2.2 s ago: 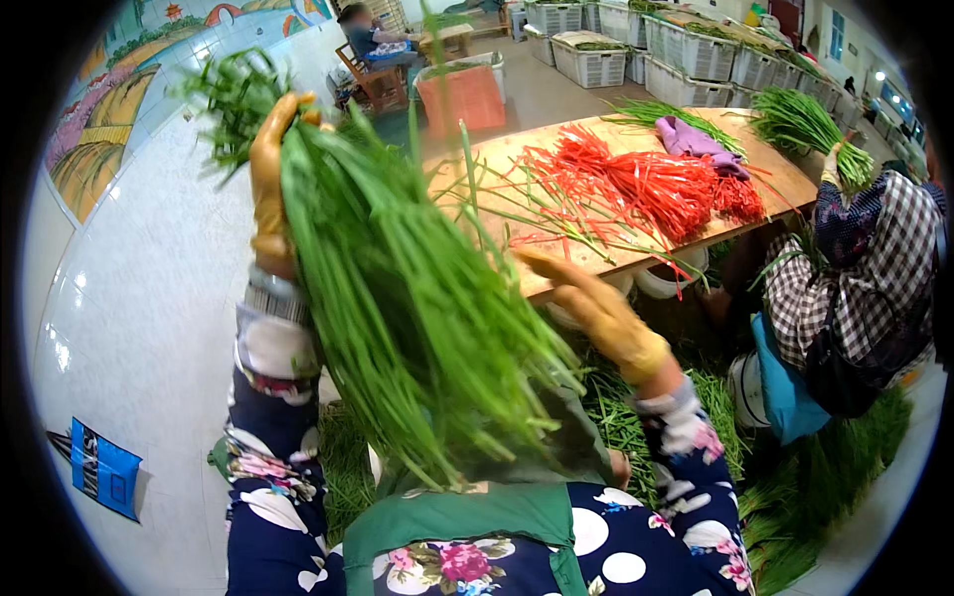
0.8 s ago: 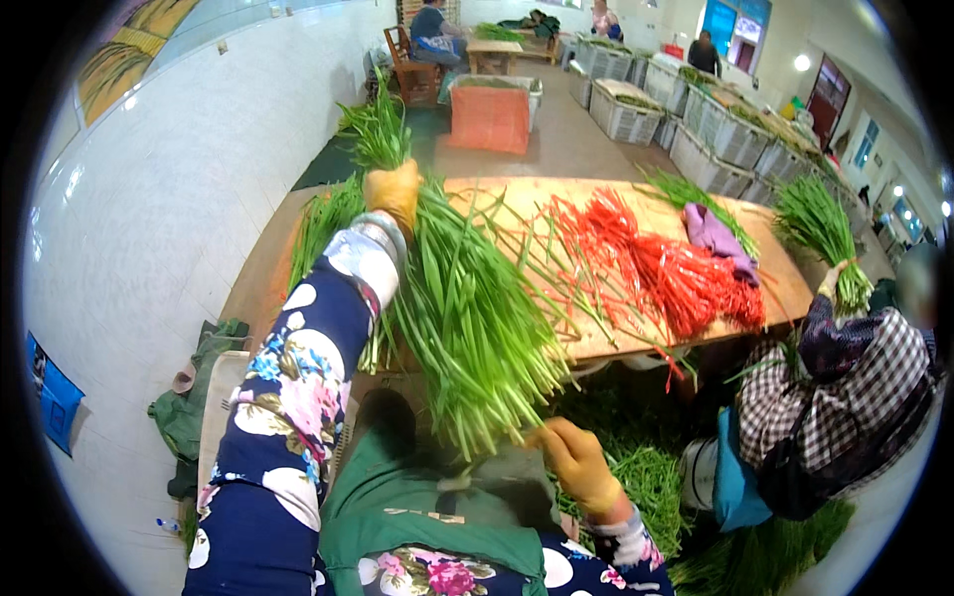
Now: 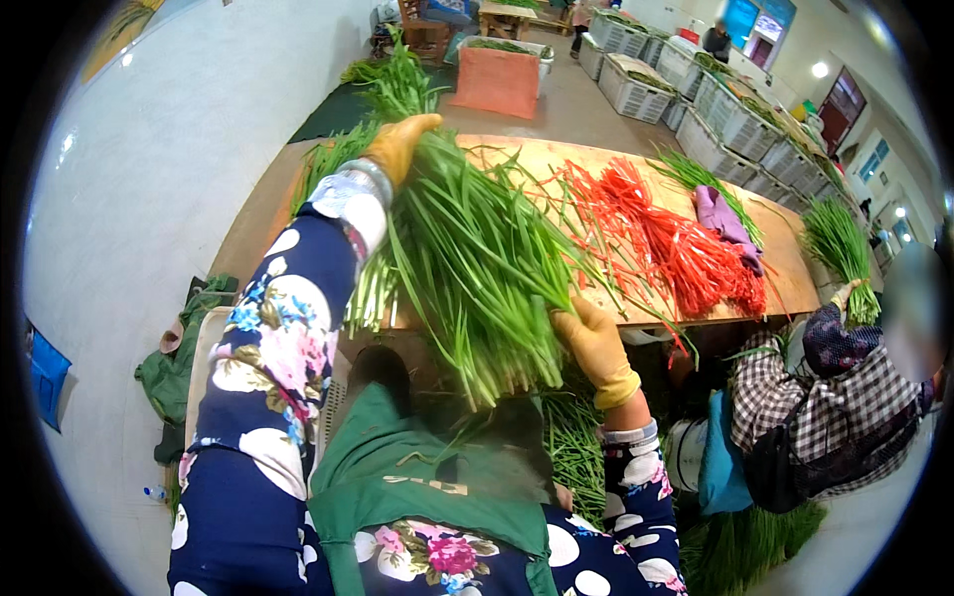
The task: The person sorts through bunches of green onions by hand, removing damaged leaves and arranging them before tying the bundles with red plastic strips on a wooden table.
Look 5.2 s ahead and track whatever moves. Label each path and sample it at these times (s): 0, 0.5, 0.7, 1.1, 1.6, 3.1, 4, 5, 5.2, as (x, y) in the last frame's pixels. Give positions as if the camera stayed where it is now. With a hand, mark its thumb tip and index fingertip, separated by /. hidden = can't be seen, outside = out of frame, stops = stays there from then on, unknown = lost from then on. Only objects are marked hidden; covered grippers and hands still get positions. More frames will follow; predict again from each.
large bunch of green onions: (470, 246) (487, 262) (475, 262) (484, 264) (486, 262) (461, 250) (457, 259) (446, 249) (437, 259)
left hand: (412, 138)/(440, 115) (451, 137)/(433, 149) (430, 136)/(425, 150) (439, 142)/(423, 153) (435, 139)/(423, 153) (425, 125)/(427, 145) (421, 123)/(426, 140) (425, 89)/(445, 100) (433, 103)/(441, 119)
right hand: (554, 316)/(546, 303) (642, 385)/(626, 402) (557, 348)/(559, 343) (585, 374)/(580, 382) (585, 387)/(585, 377) (561, 284)/(564, 277) (676, 452)/(664, 451) (542, 330)/(561, 251) (508, 407)/(524, 339)

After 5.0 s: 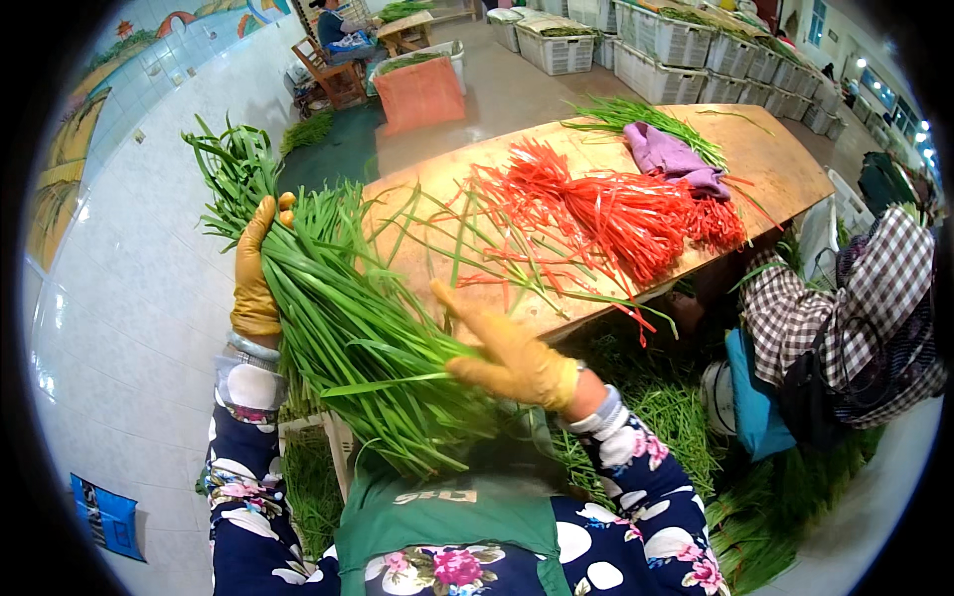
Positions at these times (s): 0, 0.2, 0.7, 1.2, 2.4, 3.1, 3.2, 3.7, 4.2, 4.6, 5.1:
large bunch of green onions: (350, 328) (358, 331) (424, 321) (433, 321) (422, 325) (410, 314) (412, 312) (372, 317) (323, 384) (329, 393) (327, 392)
small bunch of green onions: (514, 261) (514, 261) (514, 261) (514, 261) (514, 261) (514, 261) (514, 261) (514, 261) (514, 261) (497, 272) (577, 235)
left hand: (269, 199)/(288, 199) (292, 198)/(306, 207) (352, 199)/(347, 215) (358, 204)/(354, 217) (364, 202)/(369, 219) (337, 204)/(346, 213) (340, 201)/(355, 207) (282, 207)/(298, 209) (215, 276)/(239, 257) (220, 282)/(240, 266) (224, 287)/(242, 273)
right hand: (450, 378)/(447, 291) (462, 448)/(467, 374) (617, 457)/(615, 481) (483, 445)/(503, 417) (526, 407)/(533, 381) (569, 394)/(568, 357) (531, 362)/(522, 326) (585, 421)/(589, 416) (549, 318)/(543, 304) (538, 303)/(551, 303) (587, 236)/(591, 244)

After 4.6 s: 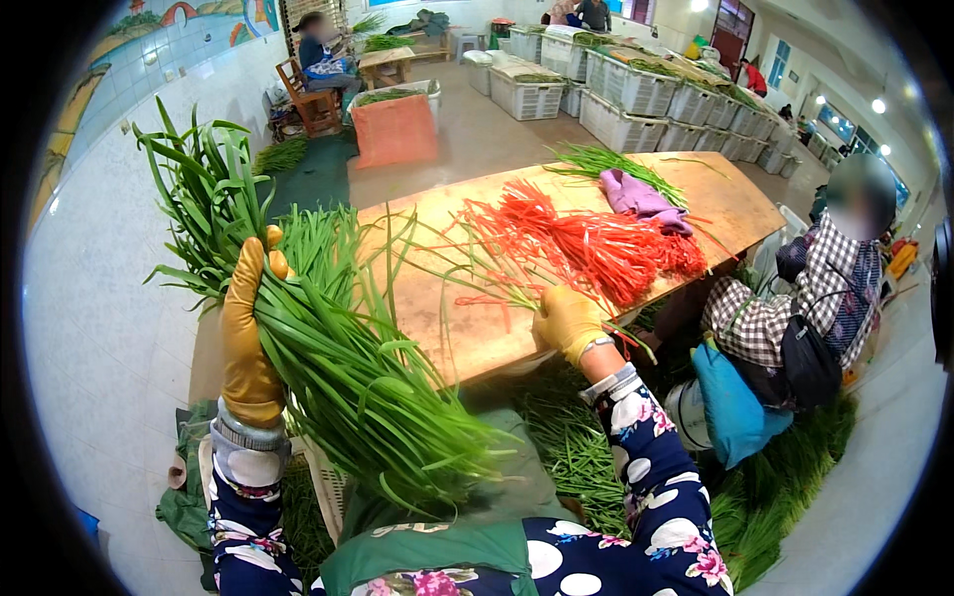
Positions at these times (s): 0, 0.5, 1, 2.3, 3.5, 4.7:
large bunch of green onions: (350, 380) (346, 379) (341, 374) (385, 337) (434, 319) (457, 277)
small bunch of green onions: (499, 283) (578, 250) (512, 248) (564, 279) (586, 254) (341, 407)
left hand: (247, 246)/(270, 235) (249, 253)/(269, 243) (254, 255)/(278, 247) (323, 182)/(339, 188) (411, 167)/(419, 188) (410, 455)/(434, 425)
right hand: (535, 314)/(545, 315) (586, 251)/(587, 259) (530, 274)/(528, 269) (577, 319)/(565, 305) (623, 311)/(599, 316) (447, 463)/(441, 464)

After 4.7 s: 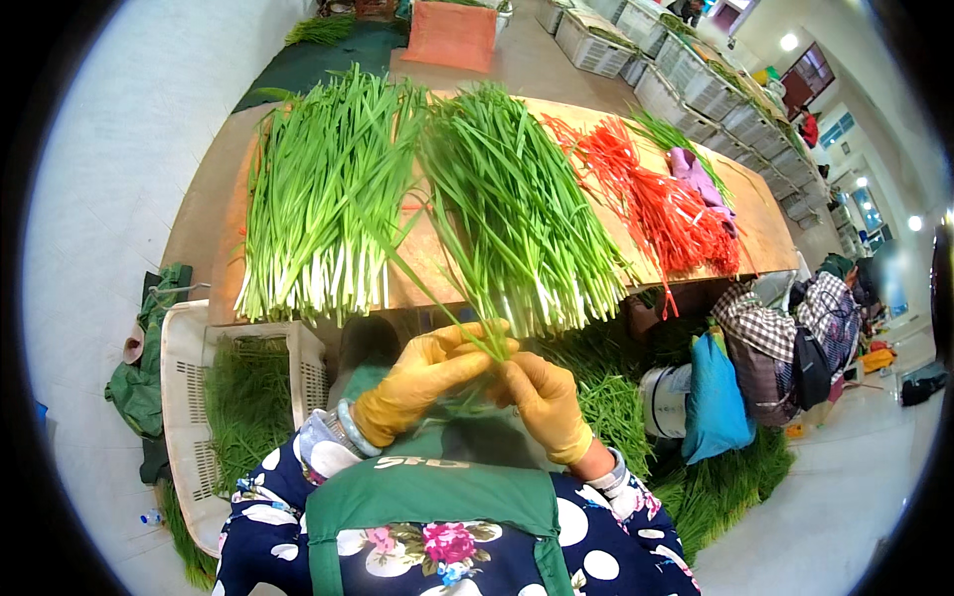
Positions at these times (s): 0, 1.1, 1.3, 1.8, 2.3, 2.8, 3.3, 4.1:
small bunch of green onions: (455, 291) (388, 281) (405, 280) (424, 254) (463, 276) (464, 299) (441, 283) (455, 283)
left hand: (486, 354)/(504, 329) (398, 318)/(426, 320) (413, 315)/(440, 320) (415, 291)/(430, 289) (469, 314)/(479, 306) (494, 328)/(500, 324) (450, 298)/(475, 302) (482, 330)/(488, 318)
right hand: (504, 369)/(493, 370) (519, 295)/(534, 302) (530, 310)/(542, 310) (496, 275)/(494, 279) (488, 367)/(487, 368) (523, 364)/(525, 359) (575, 378)/(583, 364) (493, 375)/(483, 371)

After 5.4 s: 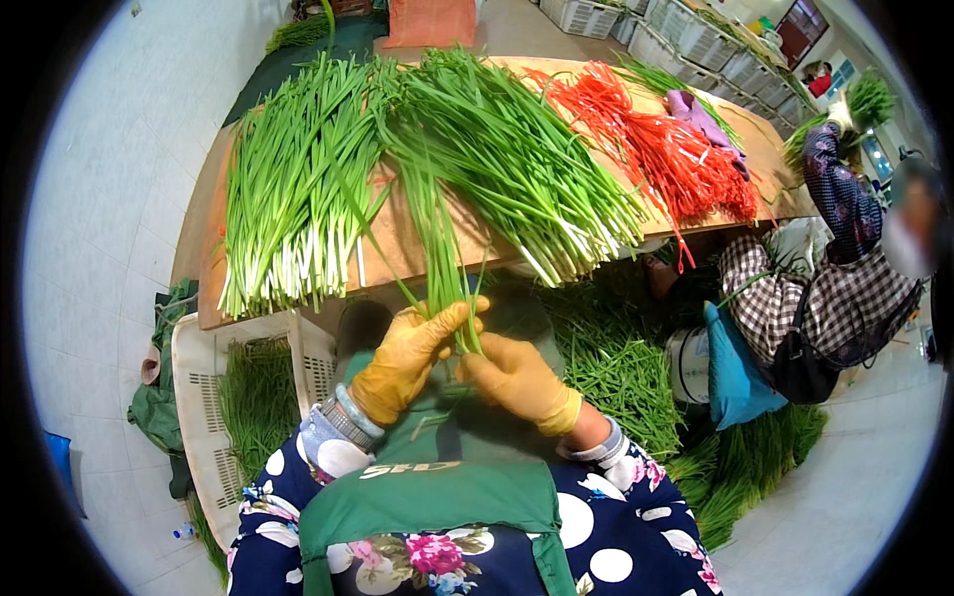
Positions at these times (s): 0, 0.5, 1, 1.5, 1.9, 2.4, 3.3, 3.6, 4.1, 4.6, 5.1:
small bunch of green onions: (440, 253) (411, 254) (349, 237) (432, 267) (445, 265) (430, 261) (451, 250) (431, 247) (414, 241) (432, 237) (406, 224)
left hand: (461, 307)/(479, 305) (434, 289)/(460, 291) (383, 266)/(422, 245) (462, 308)/(479, 302) (476, 309)/(485, 299) (463, 297)/(468, 290) (482, 306)/(505, 300) (454, 298)/(481, 294) (453, 286)/(470, 275) (457, 294)/(475, 286) (431, 278)/(466, 276)
right hand: (469, 358)/(465, 372) (602, 376)/(604, 354) (591, 207)/(601, 216) (498, 361)/(504, 353) (507, 345)/(504, 350) (526, 400)/(522, 413) (504, 330)/(515, 342) (603, 376)/(614, 387) (513, 326)/(509, 345) (495, 382)/(496, 392) (607, 187)/(613, 186)

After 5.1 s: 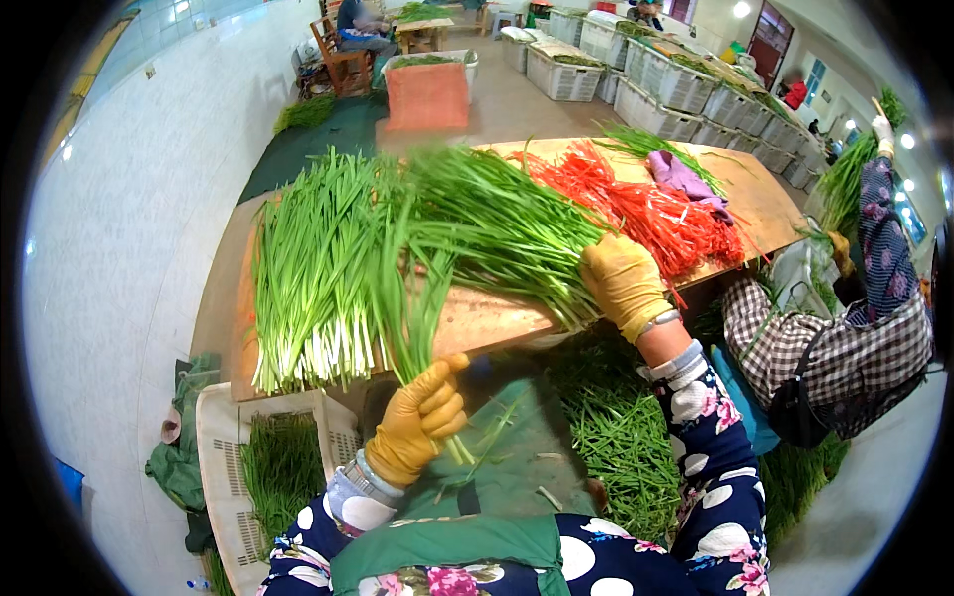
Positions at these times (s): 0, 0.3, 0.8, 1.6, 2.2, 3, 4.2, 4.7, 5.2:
small bunch of green onions: (410, 320) (429, 341) (431, 337) (406, 330) (417, 327) (438, 325) (435, 337) stops
left hand: (436, 365)/(465, 362) (474, 378)/(494, 371) (480, 387)/(493, 375) (452, 363)/(474, 358) (458, 373)/(472, 366) (477, 381)/(487, 379) (473, 382)/(482, 374) (479, 391)/(486, 378) (480, 381)/(487, 374)
right hand: (590, 264)/(595, 262) (535, 388)/(531, 403) (512, 410)/(514, 424) (555, 335)/(569, 338) (590, 427)/(599, 430) (505, 407)/(516, 398) (518, 386)/(512, 392) (503, 390)/(506, 390) (504, 398)/(503, 404)

